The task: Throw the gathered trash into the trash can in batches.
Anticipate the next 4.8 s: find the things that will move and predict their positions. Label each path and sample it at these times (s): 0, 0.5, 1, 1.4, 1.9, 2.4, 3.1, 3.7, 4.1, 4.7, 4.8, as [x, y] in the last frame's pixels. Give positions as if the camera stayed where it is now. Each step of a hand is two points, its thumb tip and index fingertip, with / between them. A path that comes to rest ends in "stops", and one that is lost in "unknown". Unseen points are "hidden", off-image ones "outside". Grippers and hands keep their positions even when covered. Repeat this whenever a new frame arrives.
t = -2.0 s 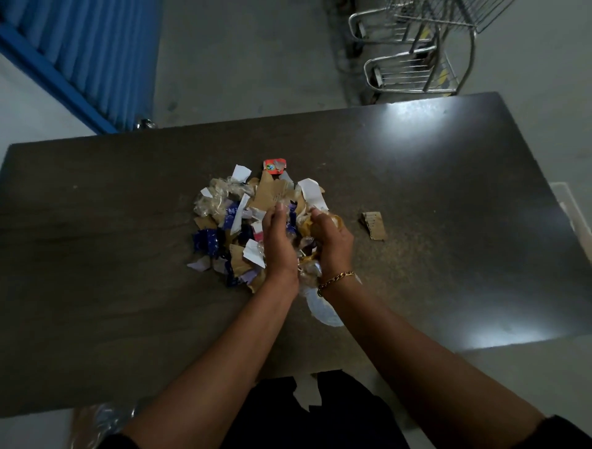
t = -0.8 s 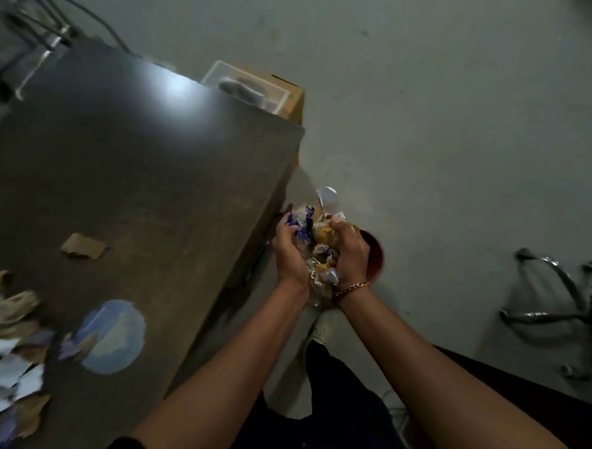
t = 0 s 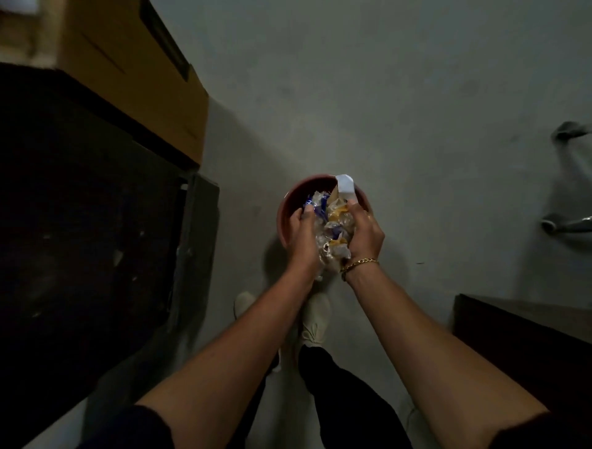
bunch of blue, gold and clear wrappers: [332, 223] [320, 230] [320, 230] [320, 230] hidden hidden hidden hidden hidden hidden hidden
left hand: [310, 207]/[311, 208] [308, 204]/[296, 207] [306, 188]/[306, 202] [145, 208]/[177, 204] unknown
right hand: [344, 202]/[342, 209] [358, 198]/[346, 209] [382, 188]/[358, 202] [275, 164]/[259, 191] unknown

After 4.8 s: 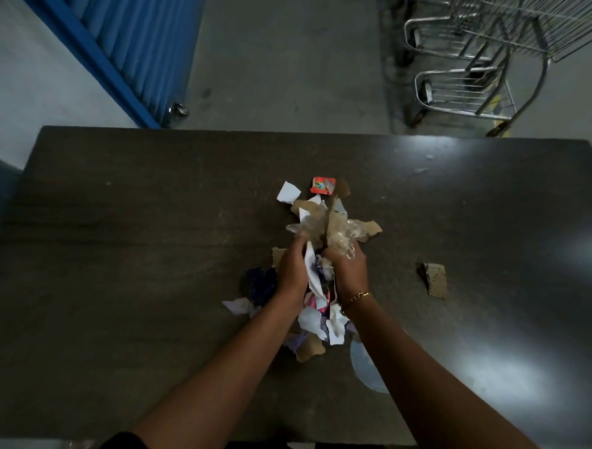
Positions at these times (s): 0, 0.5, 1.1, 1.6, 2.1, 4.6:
bunch of cardboard, paper and clear plastic scraps: [327, 248] [326, 253] [357, 258] [355, 268] [382, 287] outside
left hand: [307, 231]/[320, 241] [318, 242]/[324, 241] [347, 249]/[361, 245] [349, 259]/[351, 250] [373, 274]/[378, 269] outside
right hand: [321, 253]/[323, 241] [333, 233]/[321, 235] [364, 245]/[355, 235] [361, 266]/[353, 251] [393, 278]/[380, 270] outside

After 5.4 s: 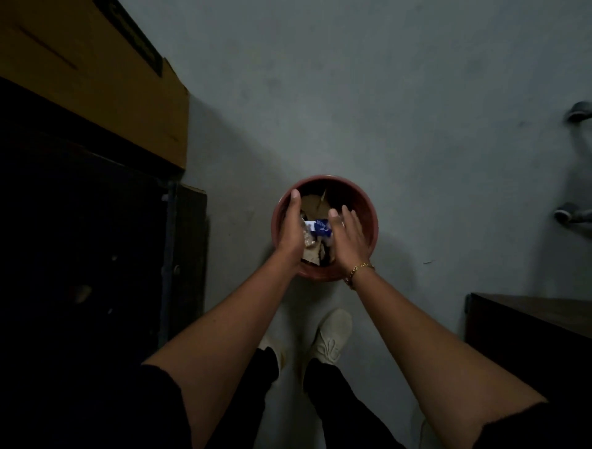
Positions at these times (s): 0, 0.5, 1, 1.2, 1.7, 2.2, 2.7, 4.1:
left hand: [311, 187]/[320, 204] [180, 326]/[203, 288] unknown
right hand: [331, 210]/[343, 204] [209, 344]/[245, 241] unknown

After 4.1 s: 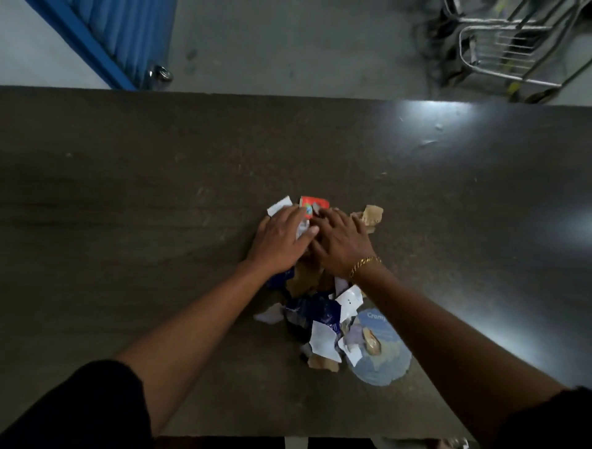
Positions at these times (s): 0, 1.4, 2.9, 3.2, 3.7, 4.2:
bunch of paper, cardboard and dark blue wrappers: [310, 273] [316, 307] [310, 265] [311, 263] [312, 259] [322, 256]
small bunch of paper scraps with red wrapper: [314, 205] [306, 222] stops
left hand: [313, 225]/[304, 205] [300, 306]/[296, 298] [283, 245]/[271, 252] [296, 244]/[286, 253] [303, 243]/[310, 252] [309, 244]/[323, 250]
right hand: [309, 236]/[311, 216] [340, 298]/[328, 297] [323, 240]/[336, 232] [318, 246]/[332, 236] [315, 244]/[312, 248] [329, 245]/[326, 243]

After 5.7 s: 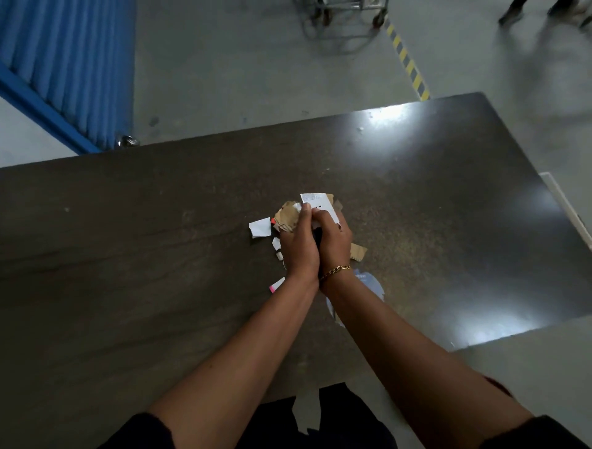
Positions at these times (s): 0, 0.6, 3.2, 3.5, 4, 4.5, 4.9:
bunch of paper, cardboard and dark blue wrappers: [309, 218] [387, 249] [496, 415] [509, 415] [497, 410] stops
left hand: [308, 208]/[315, 210] [396, 240]/[394, 241] [516, 400]/[486, 381] [521, 423]/[511, 425] [514, 424]/[504, 432] [552, 416]/[538, 425] outside/[588, 415]
right hand: [315, 214]/[310, 207] [398, 248]/[389, 245] [534, 430]/[509, 425] [533, 434]/[505, 423] [542, 448]/[520, 433] [532, 424]/[508, 415] outside/[588, 442]

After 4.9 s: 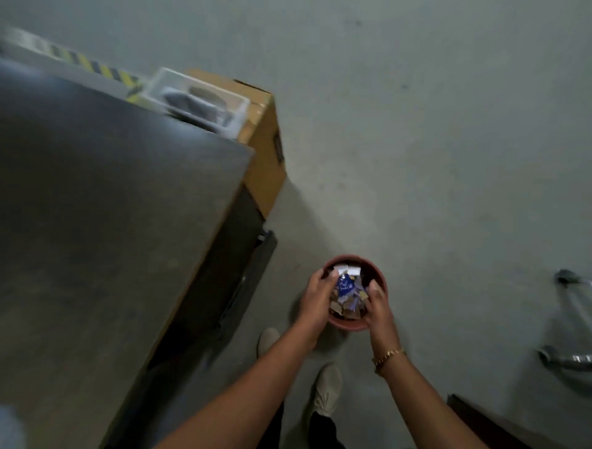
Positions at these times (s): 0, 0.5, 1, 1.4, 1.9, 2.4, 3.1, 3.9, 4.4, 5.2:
left hand: [340, 268]/[331, 267] outside outside outside outside outside outside outside outside outside
right hand: [365, 282]/[360, 279] [94, 378]/[128, 336] outside outside outside outside outside outside outside outside

